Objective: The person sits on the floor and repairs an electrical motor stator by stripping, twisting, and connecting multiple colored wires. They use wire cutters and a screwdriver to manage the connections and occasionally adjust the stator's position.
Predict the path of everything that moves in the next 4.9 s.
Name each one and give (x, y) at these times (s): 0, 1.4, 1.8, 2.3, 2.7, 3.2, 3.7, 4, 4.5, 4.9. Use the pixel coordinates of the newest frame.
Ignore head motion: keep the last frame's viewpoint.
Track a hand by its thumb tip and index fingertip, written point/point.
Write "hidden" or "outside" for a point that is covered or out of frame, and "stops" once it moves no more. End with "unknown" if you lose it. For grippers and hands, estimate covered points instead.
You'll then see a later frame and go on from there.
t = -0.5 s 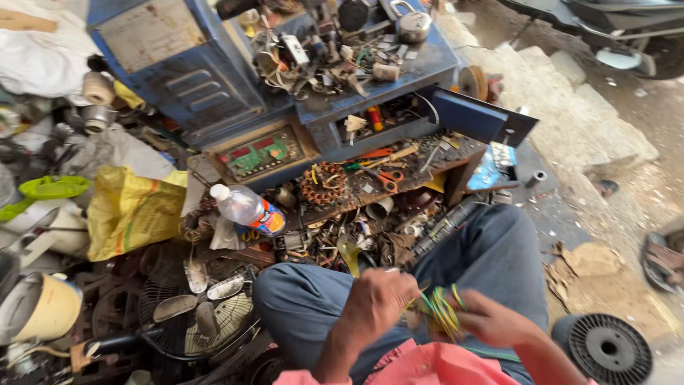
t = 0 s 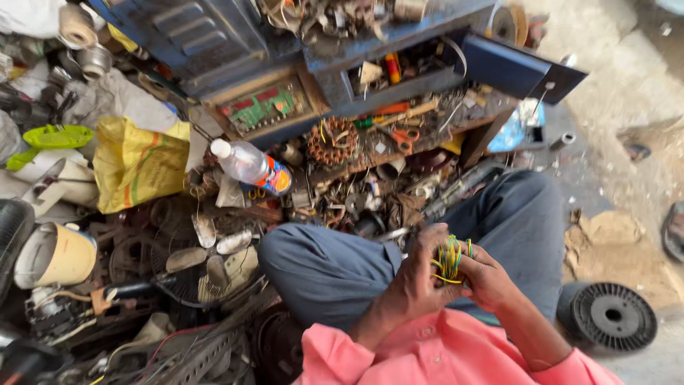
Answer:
left hand: (463, 291)/(442, 243) (307, 175)/(302, 164) (315, 168)/(313, 161) (340, 131)/(337, 121) (345, 131)/(342, 123) (338, 131)/(336, 127) (310, 135)/(309, 123) (298, 131)/(296, 124) (305, 130)/(303, 124) (303, 131)/(302, 126)
right hand: (449, 257)/(437, 255) (427, 21)/(418, 42) (395, 120)/(393, 117) (395, 152)/(395, 150) (356, 132)/(354, 122) (347, 126)/(345, 125) (426, 133)/(429, 137) (424, 142)/(427, 142) (416, 147)/(420, 140) (414, 154)/(417, 148)

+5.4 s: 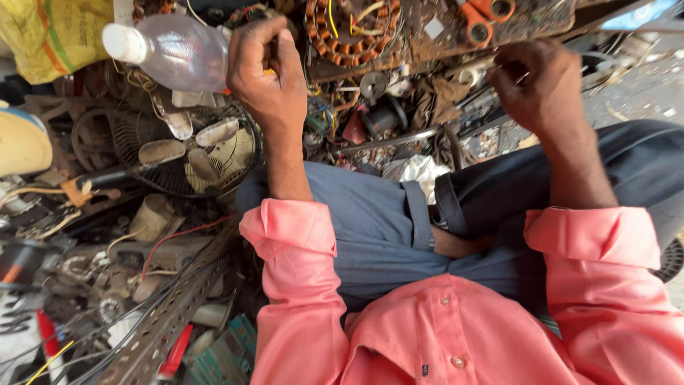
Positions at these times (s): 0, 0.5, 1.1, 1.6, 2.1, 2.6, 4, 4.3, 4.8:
small white insulating sleeve: hidden hidden hidden (419, 118) (428, 104) (437, 105) hidden (357, 6) hidden
left hand: (284, 33)/(281, 23) (309, 74)/(309, 69) (313, 54)/(300, 47) (417, 120)/(416, 118) (427, 108)/(423, 91) (428, 108)/(424, 100) (366, 30)/(359, 21) (353, 24)/(347, 12) (345, 25)/(340, 11)
right hand: (496, 72)/(503, 60) (506, 68)/(506, 62) (488, 74)/(490, 58) (432, 119)/(431, 105) (447, 102)/(444, 95) (435, 114)/(439, 102) (407, 49)/(412, 38) (365, 24)/(360, 12) (359, 17)/(349, 6)

